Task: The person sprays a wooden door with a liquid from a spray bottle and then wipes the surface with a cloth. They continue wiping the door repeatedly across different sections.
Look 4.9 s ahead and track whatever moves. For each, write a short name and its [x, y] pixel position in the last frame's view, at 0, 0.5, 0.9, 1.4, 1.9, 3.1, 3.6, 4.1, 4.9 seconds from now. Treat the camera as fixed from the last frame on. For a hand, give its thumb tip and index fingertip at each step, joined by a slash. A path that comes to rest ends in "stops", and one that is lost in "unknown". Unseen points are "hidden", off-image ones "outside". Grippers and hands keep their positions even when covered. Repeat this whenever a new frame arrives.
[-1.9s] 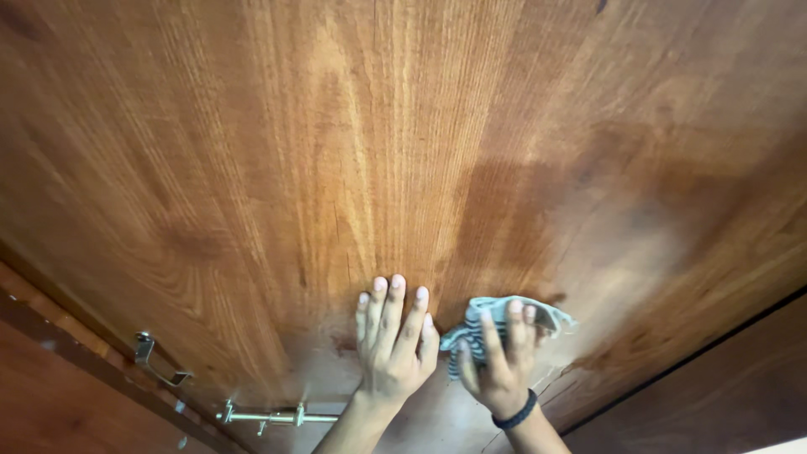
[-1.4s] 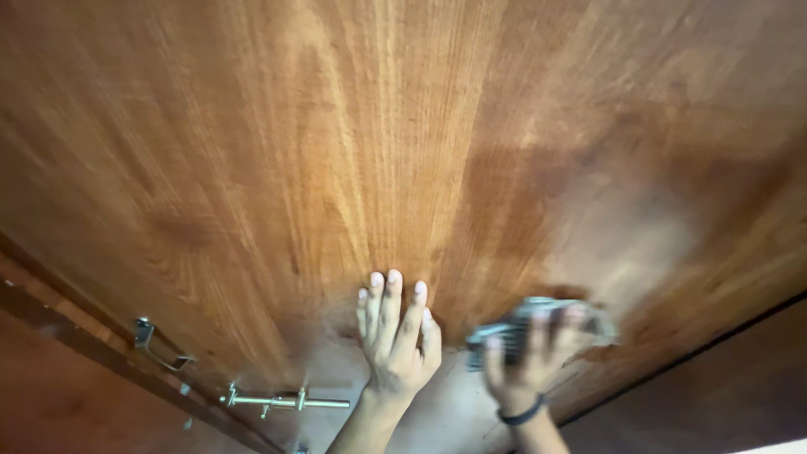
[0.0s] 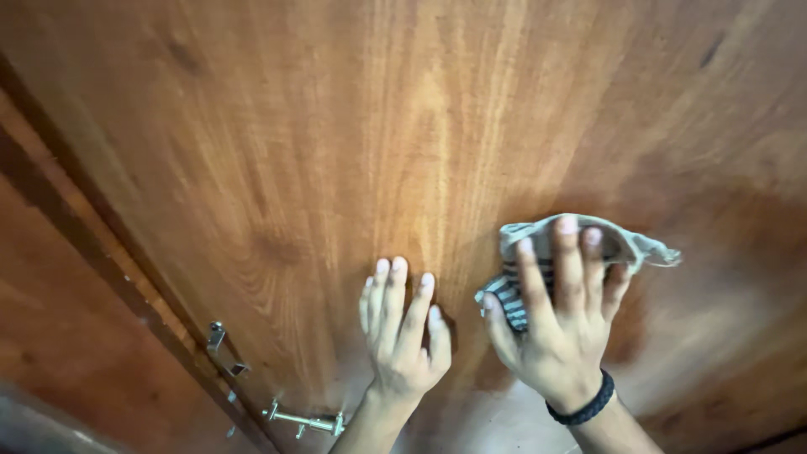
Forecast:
grey striped cloth: [561, 262] [517, 247] [640, 231] [636, 232] [589, 305] [511, 361] [533, 349] [565, 300] [466, 217]
left hand: [431, 311]/[424, 279] [427, 309]/[420, 275] [427, 311]/[423, 279] [424, 311]/[421, 281] [422, 316]/[420, 286] [416, 334]/[417, 304] [374, 327]/[372, 297] [383, 301]/[368, 263] [355, 306]/[364, 280]
right hand: [499, 296]/[537, 244] [453, 283]/[484, 230] [577, 245]/[668, 192] [559, 256]/[619, 200] [539, 316]/[583, 277] [483, 375]/[500, 349] [501, 354]/[504, 339] [523, 308]/[557, 278] [416, 242]/[449, 201]

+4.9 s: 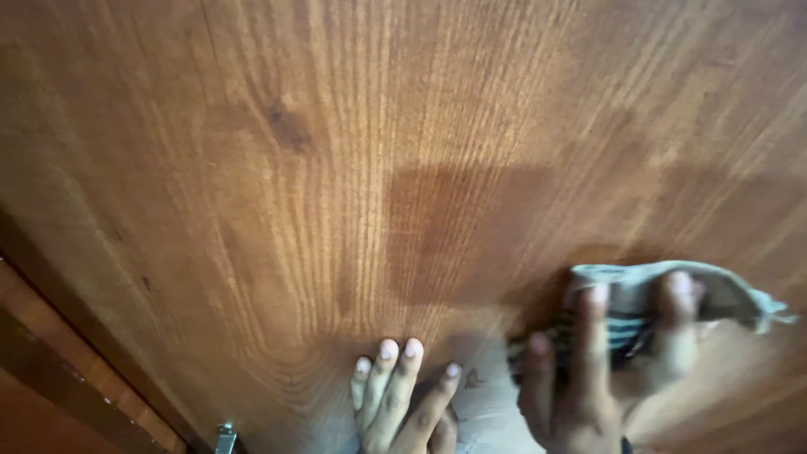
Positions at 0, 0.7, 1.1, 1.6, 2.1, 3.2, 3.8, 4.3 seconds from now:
grey striped cloth: [637, 313] [622, 314] [598, 318] [724, 308] [722, 311] [692, 310] [661, 331] [639, 382]
left hand: [435, 394]/[449, 365] [426, 391]/[438, 356] [430, 393]/[442, 358] [429, 389]/[442, 357] [428, 389]/[442, 359] [423, 387]/[439, 359] stops
right hand: [552, 335]/[608, 292] [539, 341]/[581, 294] [517, 344]/[562, 299] [627, 323]/[709, 276] [629, 320]/[697, 271] [606, 321]/[665, 271] [574, 346]/[625, 309] [582, 386]/[627, 361]

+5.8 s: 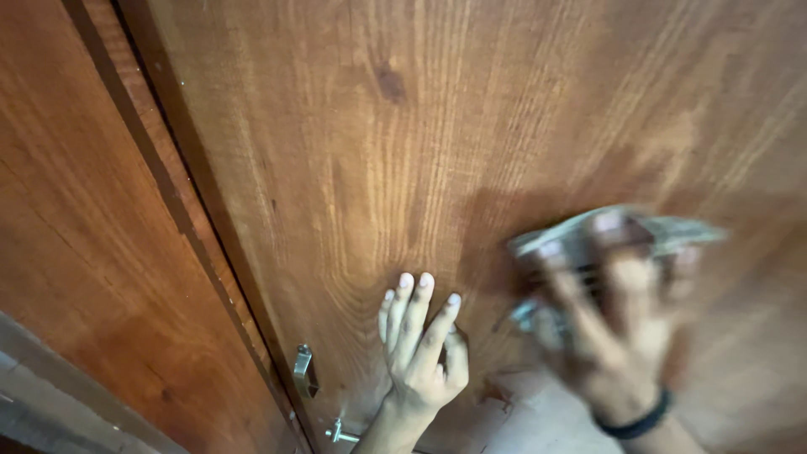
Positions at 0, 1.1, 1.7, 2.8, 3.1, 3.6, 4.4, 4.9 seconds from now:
grey striped cloth: [599, 259] [556, 301] [534, 361] [549, 355] [607, 316] [636, 222] [610, 223] [600, 243]
left hand: [445, 325]/[451, 294] [445, 331]/[453, 301] [446, 330]/[455, 303] [441, 332]/[452, 305] [443, 336]/[453, 307] [423, 329]/[429, 300] [411, 331]/[417, 305] [408, 334]/[415, 307]
right hand: [548, 291]/[556, 246] [517, 327]/[513, 286] [496, 384]/[504, 349] [513, 370]/[519, 346] [542, 334]/[557, 302] [552, 270]/[577, 220] [520, 280]/[540, 226] [514, 296]/[534, 244]

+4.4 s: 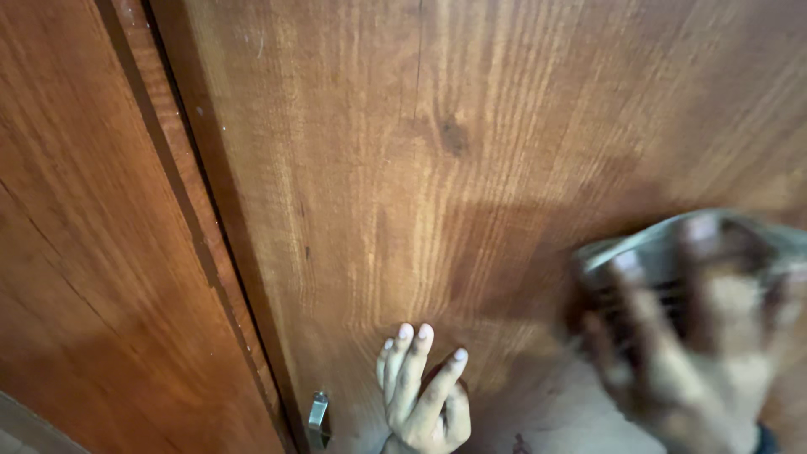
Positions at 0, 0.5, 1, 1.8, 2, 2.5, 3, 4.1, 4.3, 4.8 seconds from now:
grey striped cloth: [681, 275] [665, 293] [662, 308] [522, 400] [589, 370] [522, 313] [553, 315] [415, 239] [591, 280] [592, 291]
left hand: [445, 376]/[454, 348] [442, 378]/[451, 350] [440, 369]/[444, 346] [437, 369]/[422, 345] [432, 373]/[418, 347] [467, 409]/[463, 385] [574, 395]/[550, 318] [476, 269]/[441, 220] [593, 308]/[602, 257] [587, 315]/[602, 271]
right hand: [575, 329]/[602, 275] [564, 344]/[592, 293] [579, 357]/[594, 313] [502, 426]/[495, 390] [542, 398]/[552, 365] [500, 345]/[495, 307] [612, 355]/[622, 300] [659, 351]/[712, 305] [665, 359]/[717, 309] [660, 367]/[713, 316]

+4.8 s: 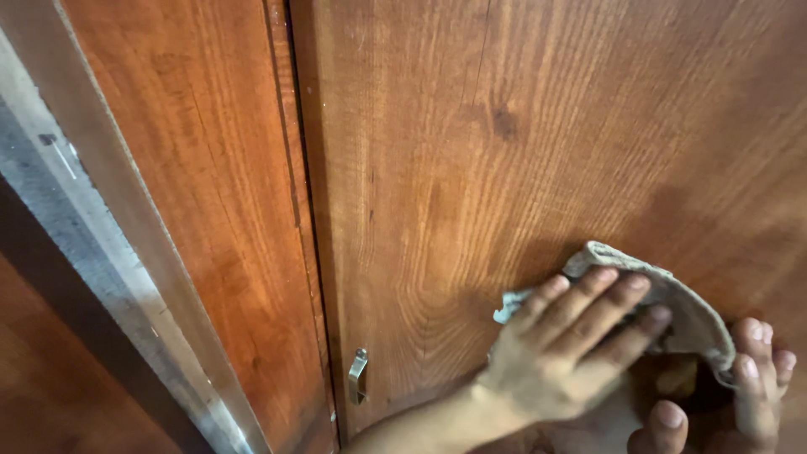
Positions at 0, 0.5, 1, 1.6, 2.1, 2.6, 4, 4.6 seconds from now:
grey striped cloth: [618, 305] [583, 326] [548, 370] [532, 391] [498, 375] [496, 324] [487, 271] [391, 264]
left hand: [610, 327]/[629, 287] [571, 348]/[584, 309] [527, 374]/[538, 352] [531, 408]/[546, 391] [501, 393]/[512, 376] [499, 341]/[512, 317] [485, 287]/[486, 258] [401, 268]/[409, 253]
right hand: [682, 395]/[748, 355] [650, 383]/[719, 349] [649, 384]/[706, 344] [620, 380]/[668, 342] [561, 363]/[601, 327] [547, 361]/[573, 326] [548, 362]/[587, 339] [533, 355]/[569, 329]

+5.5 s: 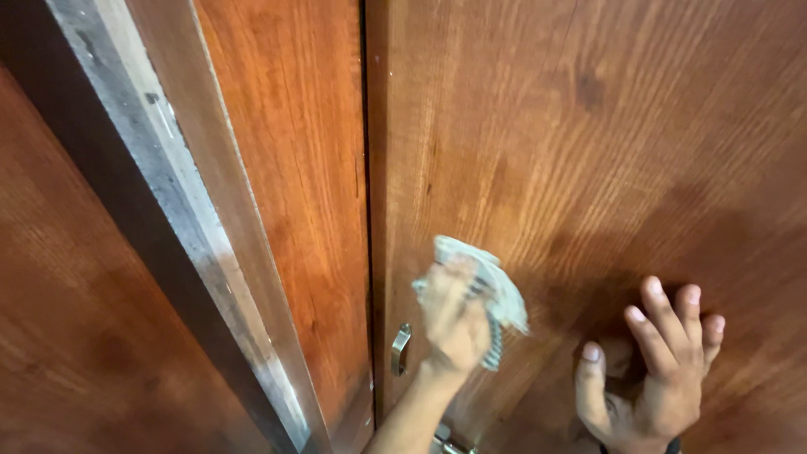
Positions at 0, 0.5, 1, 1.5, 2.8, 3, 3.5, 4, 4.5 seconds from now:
grey striped cloth: [472, 293] [449, 301] [455, 316] [490, 330] [470, 241] [462, 226] [476, 213] [554, 237] [542, 277]
left hand: [490, 298]/[494, 287] [468, 306]/[469, 291] [470, 321]/[471, 305] [499, 334]/[499, 317] [479, 254]/[488, 219] [477, 244]/[480, 207] [488, 232]/[494, 190] [561, 263]/[582, 231] [557, 298]/[576, 269]

